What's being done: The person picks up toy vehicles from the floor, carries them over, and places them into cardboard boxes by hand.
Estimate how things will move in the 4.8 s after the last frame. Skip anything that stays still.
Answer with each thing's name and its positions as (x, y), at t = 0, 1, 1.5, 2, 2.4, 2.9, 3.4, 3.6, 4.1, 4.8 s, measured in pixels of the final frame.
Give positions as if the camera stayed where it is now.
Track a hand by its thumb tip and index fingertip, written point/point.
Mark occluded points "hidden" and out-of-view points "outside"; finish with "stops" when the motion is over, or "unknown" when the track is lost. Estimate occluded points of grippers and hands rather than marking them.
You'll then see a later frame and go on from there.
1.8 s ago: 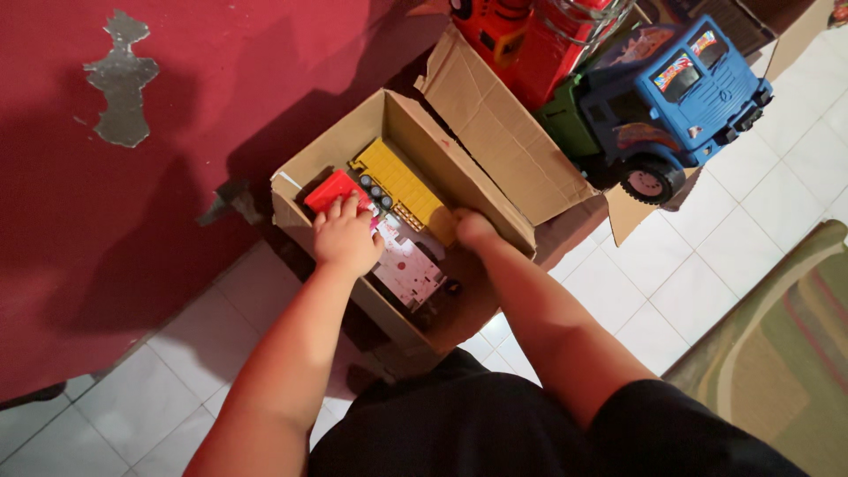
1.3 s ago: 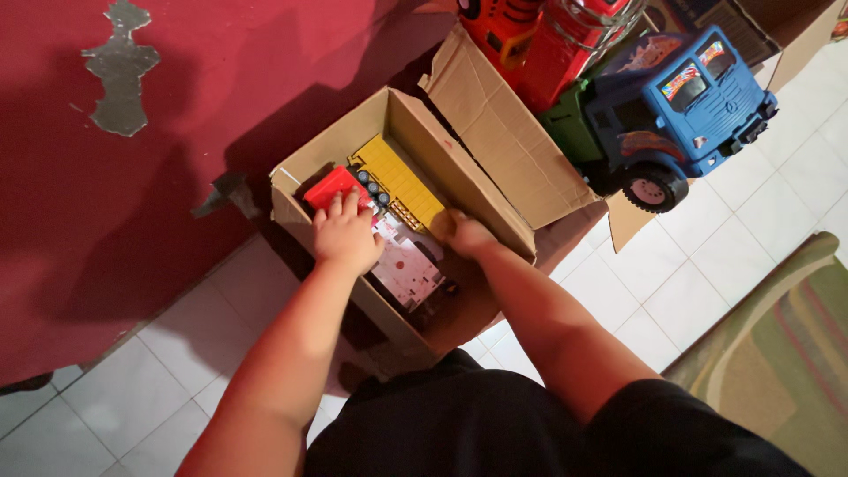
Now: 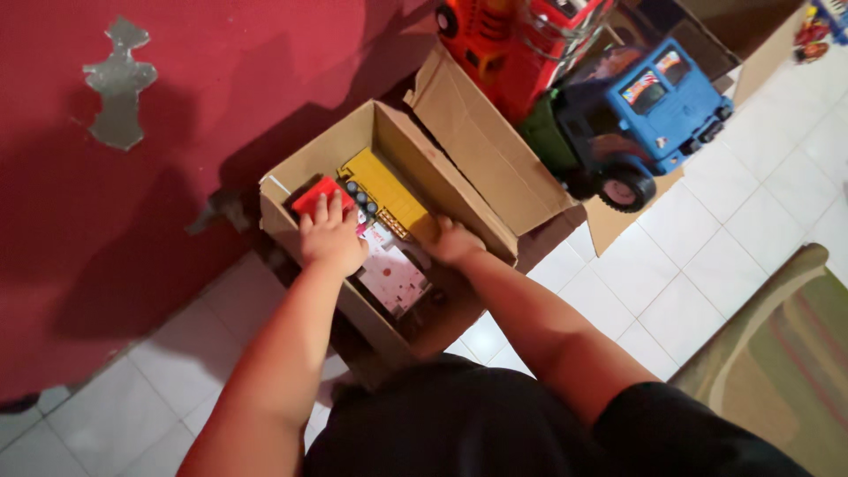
left hand: (364, 243)/(350, 206) (375, 333)/(379, 302) (526, 398)/(530, 363) (684, 454)/(679, 421) (726, 453)/(717, 421) (823, 340)/(810, 321) outside outside outside outside
right hand: (419, 241)/(442, 212) (461, 350)/(484, 319) (590, 445)/(615, 423) outside outside outside outside outside outside outside

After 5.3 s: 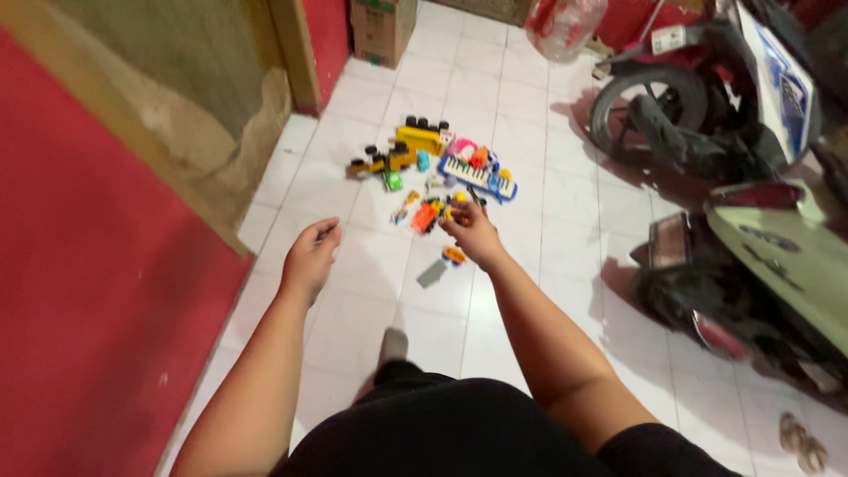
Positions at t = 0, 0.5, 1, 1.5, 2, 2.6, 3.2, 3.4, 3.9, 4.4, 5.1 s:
yellow toy excavator with black wheels: (387, 160) (387, 160) (387, 160) (387, 160) (387, 160) (394, 160) (393, 133) (399, 106) (413, 25) outside outside
left hand: (337, 232)/(337, 223) (332, 119)/(333, 118) (356, 53)/(359, 58) (377, 74)/(378, 80) (381, 134)/(381, 139) (386, 156)/(386, 160) (378, 140)/(376, 149) (386, 106)/(375, 118) (407, 16)/(408, 28) outside outside
right hand: (441, 223)/(453, 205) (433, 113)/(442, 107) (432, 75)/(444, 79) (412, 109)/(420, 115) (412, 145)/(418, 153) (407, 162)/(410, 176) (415, 141)/(412, 151) (424, 121)/(418, 127) (437, 59)/(427, 65) (470, 27)/(471, 51) outside

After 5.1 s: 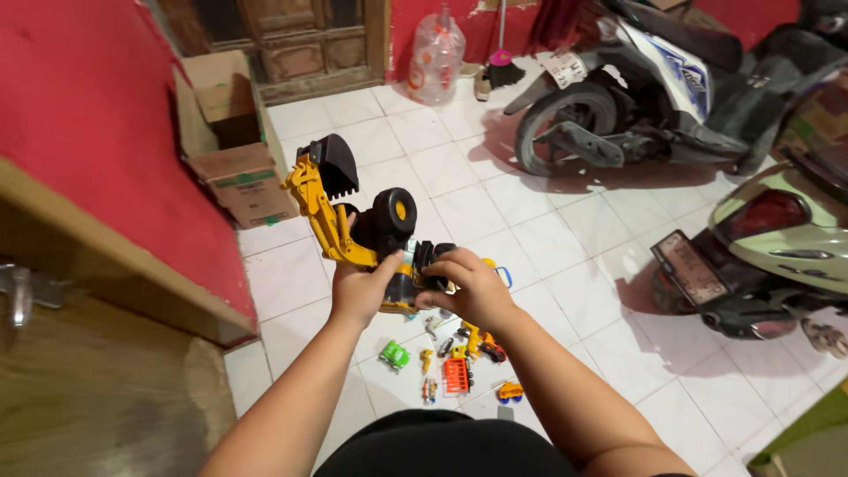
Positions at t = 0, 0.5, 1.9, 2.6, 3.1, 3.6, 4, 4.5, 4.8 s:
yellow toy excavator with black wheels: (380, 245) (382, 258) outside outside outside outside outside outside outside
left hand: (398, 252)/(358, 214) (401, 267)/(390, 252) outside/(640, 433) outside outside outside outside outside outside
right hand: (420, 304)/(427, 272) (415, 306)/(427, 288) outside outside outside outside outside outside outside

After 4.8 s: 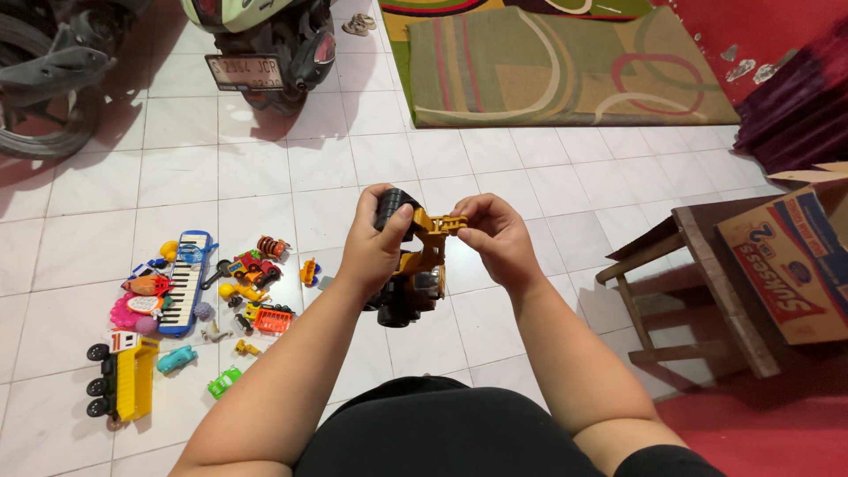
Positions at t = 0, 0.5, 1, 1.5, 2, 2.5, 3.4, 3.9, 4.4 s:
yellow toy excavator with black wheels: (415, 270) (413, 273) (409, 268) (406, 274) (415, 280) (415, 276) (422, 281) (422, 289) (439, 288)
left hand: (409, 209)/(400, 193) (408, 210)/(407, 203) (408, 209)/(402, 198) (405, 213)/(399, 203) (413, 218)/(402, 208) (397, 211)/(394, 202) (377, 205)/(403, 202) (381, 206)/(411, 210) (396, 197)/(422, 204)
right hand: (460, 234)/(468, 217) (441, 227)/(441, 210) (438, 232)/(435, 219) (427, 243)/(425, 223) (438, 247)/(432, 224) (439, 246)/(436, 220) (445, 231)/(418, 237) (443, 238)/(414, 243) (458, 238)/(450, 225)

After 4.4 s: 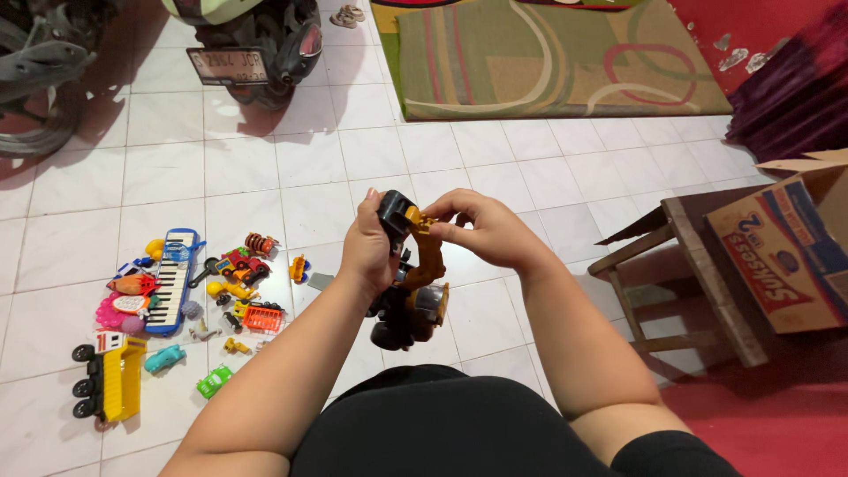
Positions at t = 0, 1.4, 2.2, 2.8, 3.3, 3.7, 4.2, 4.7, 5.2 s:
yellow toy excavator with black wheels: (416, 282) (515, 240) (563, 116) (676, 119) (693, 86) (706, 50) (719, 34) outside outside
left hand: (371, 190)/(399, 197) (478, 153)/(508, 175) (571, 60)/(580, 79) (685, 43)/(686, 59) (715, 43)/(713, 30) (670, 36)/(664, 56) (708, 36)/(706, 48) (712, 6)/(710, 3) (757, 6)/outside
right hand: (434, 231)/(426, 218) (533, 184)/(529, 181) (600, 89)/(595, 83) (676, 108)/(680, 103) (685, 82)/(686, 78) (729, 35)/(736, 35) (776, 14)/(783, 15) outside outside

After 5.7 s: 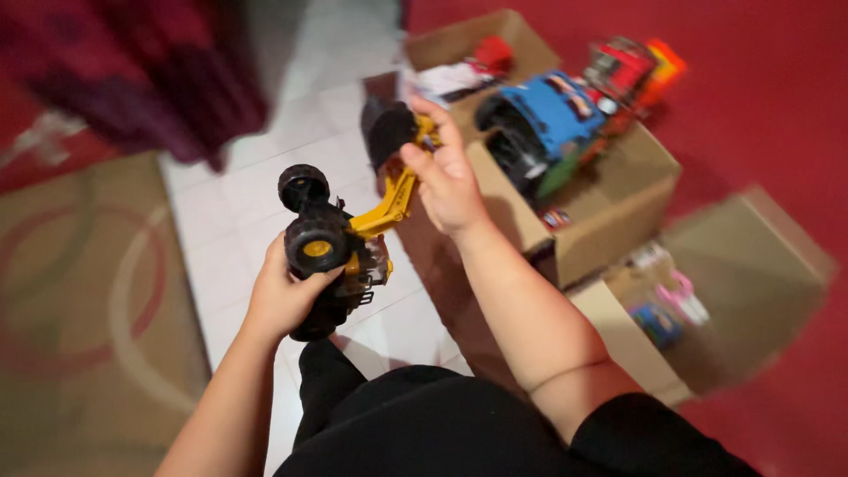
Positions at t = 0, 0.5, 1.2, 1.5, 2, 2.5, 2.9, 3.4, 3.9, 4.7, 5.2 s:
yellow toy excavator with black wheels: (348, 241) (438, 168) (533, 195) (625, 176) (664, 206) (653, 196) (654, 180) (711, 127) (688, 136) (636, 171) (644, 161)
left hand: (340, 269)/(324, 233) (409, 196)/(419, 153) (525, 163)/(543, 185) (622, 140)/(627, 181) (686, 170)/(673, 210) (686, 191)/(660, 227) (674, 164)/(656, 195) (633, 85)/(656, 69) (626, 86)/(656, 70) stops
right hand: (407, 152)/(414, 102) (479, 134)/(505, 95) (603, 133)/(614, 113) (672, 157)/(715, 127) (733, 212)/(763, 192) (684, 205)/(755, 164) (672, 172)/(737, 164) (714, 129)/(748, 138) (658, 147)/(705, 127) (602, 185)/(647, 160) (609, 170)/(661, 165)

